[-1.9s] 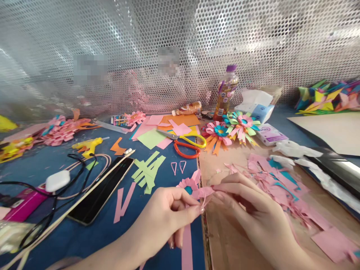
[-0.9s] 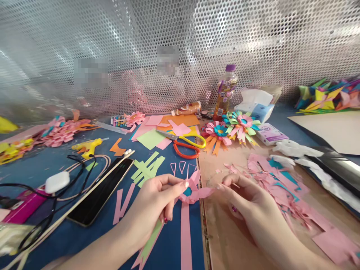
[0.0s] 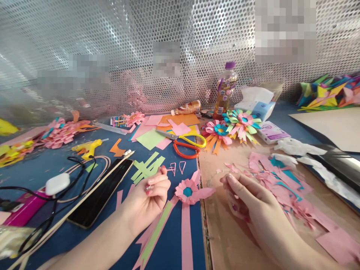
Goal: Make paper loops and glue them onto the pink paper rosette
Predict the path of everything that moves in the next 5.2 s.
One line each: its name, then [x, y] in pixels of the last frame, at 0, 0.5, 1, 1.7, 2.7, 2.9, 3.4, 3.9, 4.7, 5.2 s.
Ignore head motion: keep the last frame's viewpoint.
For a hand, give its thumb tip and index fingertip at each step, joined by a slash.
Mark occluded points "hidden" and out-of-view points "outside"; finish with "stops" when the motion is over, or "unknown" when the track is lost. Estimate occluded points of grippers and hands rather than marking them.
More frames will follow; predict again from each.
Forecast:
small pink paper loop: [169, 170] [167, 171] [170, 166] [168, 164] [170, 169] [169, 169] [167, 170] [165, 172] [164, 173] [163, 175]
left hand: [160, 177]/[160, 168] [168, 162]/[168, 166] [172, 168]/[169, 171] [169, 162]/[164, 165] [168, 163]/[168, 163] [165, 163]/[164, 163] [155, 166]/[163, 163] [152, 170]/[163, 166] [151, 170]/[161, 167] [156, 172]/[167, 169]
right hand: [228, 176]/[225, 190] [226, 178]/[221, 178] [228, 179]/[220, 178] [228, 181]/[221, 180] [224, 183]/[216, 180] [224, 184]/[216, 181] [223, 186]/[215, 184] [220, 188]/[214, 188] [217, 190]/[208, 190] [217, 190]/[208, 192]

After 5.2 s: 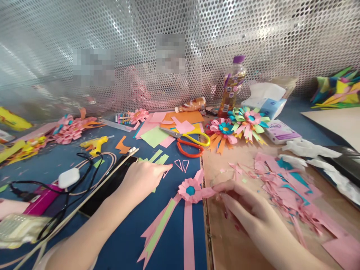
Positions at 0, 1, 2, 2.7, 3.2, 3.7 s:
small pink paper loop: [166, 173] [169, 170] [173, 162] [172, 166] [169, 164] [169, 164]
pink and green paper ribbon tail: [159, 231] [159, 231] [159, 231] [159, 231] [158, 232] [174, 234]
left hand: [159, 170]/[170, 167] [159, 176]/[169, 182] [158, 167]/[171, 161] [159, 168]/[173, 167] [168, 217]/[182, 163] [178, 220]/[184, 164]
right hand: [220, 191]/[211, 192] [221, 194]/[213, 196] [220, 196]/[209, 198] [221, 197]/[210, 198] [202, 258]/[186, 244] [208, 238]/[195, 238]

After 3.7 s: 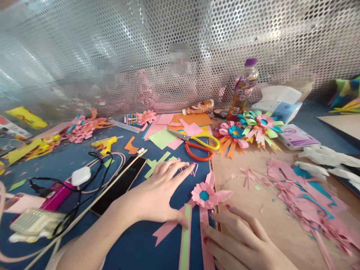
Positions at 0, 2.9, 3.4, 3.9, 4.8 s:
pink and green paper ribbon tail: [185, 238] [196, 231] stops
right hand: [221, 246]/[207, 245] [225, 221]/[212, 221] [226, 234]/[215, 223] [231, 229]/[217, 220] [228, 234]/[213, 226]

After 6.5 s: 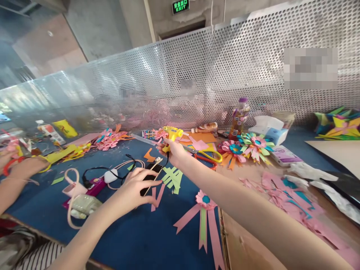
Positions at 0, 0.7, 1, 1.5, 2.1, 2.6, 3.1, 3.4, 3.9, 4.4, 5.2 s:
yellow hot glue gun: [173, 134] [174, 135] [183, 135] [188, 140] [187, 143] [185, 145] [185, 146] [183, 148] [182, 148] stops
short pink paper strip: [160, 194] [152, 171] [151, 147] [164, 152] [163, 155] [166, 152] [156, 148] [150, 145] stops
left hand: [157, 200]/[163, 186] [157, 176]/[161, 174] [155, 146]/[158, 148] [170, 151]/[173, 153] [170, 155]/[172, 154] [168, 154]/[169, 156] unknown
right hand: [164, 137]/[161, 138] [167, 141]/[165, 142] [173, 144]/[175, 144] [176, 150]/[181, 151] [177, 154]/[181, 153] [175, 156]/[180, 155] [177, 153]/[179, 155] [176, 155]/[177, 160] [178, 159]/[178, 162] stops

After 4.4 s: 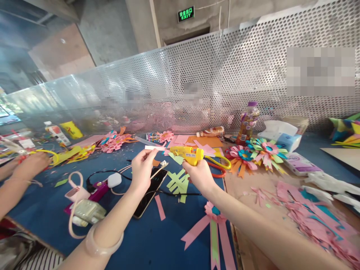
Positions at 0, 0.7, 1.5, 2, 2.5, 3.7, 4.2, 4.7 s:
yellow hot glue gun: [190, 153] [189, 155] [191, 154] [172, 132] [119, 154] [120, 159] stops
short pink paper strip: [156, 149] [157, 148] [157, 148] [143, 145] [139, 148] [191, 181] [193, 187] [194, 197]
left hand: [157, 151]/[157, 154] [158, 151]/[159, 152] [158, 151]/[158, 152] [147, 147]/[146, 154] [143, 149]/[142, 156] [187, 185]/[188, 189] [187, 186]/[191, 190] [190, 193]/[191, 196]
right hand: [185, 165]/[186, 167] [184, 166]/[184, 168] [186, 164]/[185, 167] [166, 135]/[167, 136] [139, 160]/[130, 157] [190, 178]/[197, 188] [192, 186]/[207, 179] [195, 195]/[200, 198]

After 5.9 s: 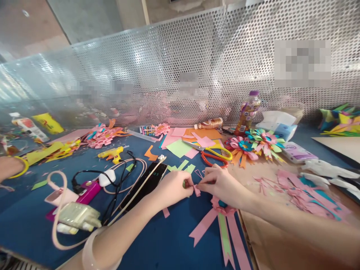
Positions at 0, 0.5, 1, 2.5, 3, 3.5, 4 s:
left hand: [190, 189]/[191, 192] [194, 187]/[191, 191] [192, 188]/[191, 190] [195, 184]/[199, 185] stops
right hand: [198, 184]/[199, 195] [199, 188]/[199, 188] [199, 187]/[200, 191] [197, 188]/[199, 191] [196, 187]/[199, 190] [196, 188]/[198, 191] [199, 181]/[204, 190]

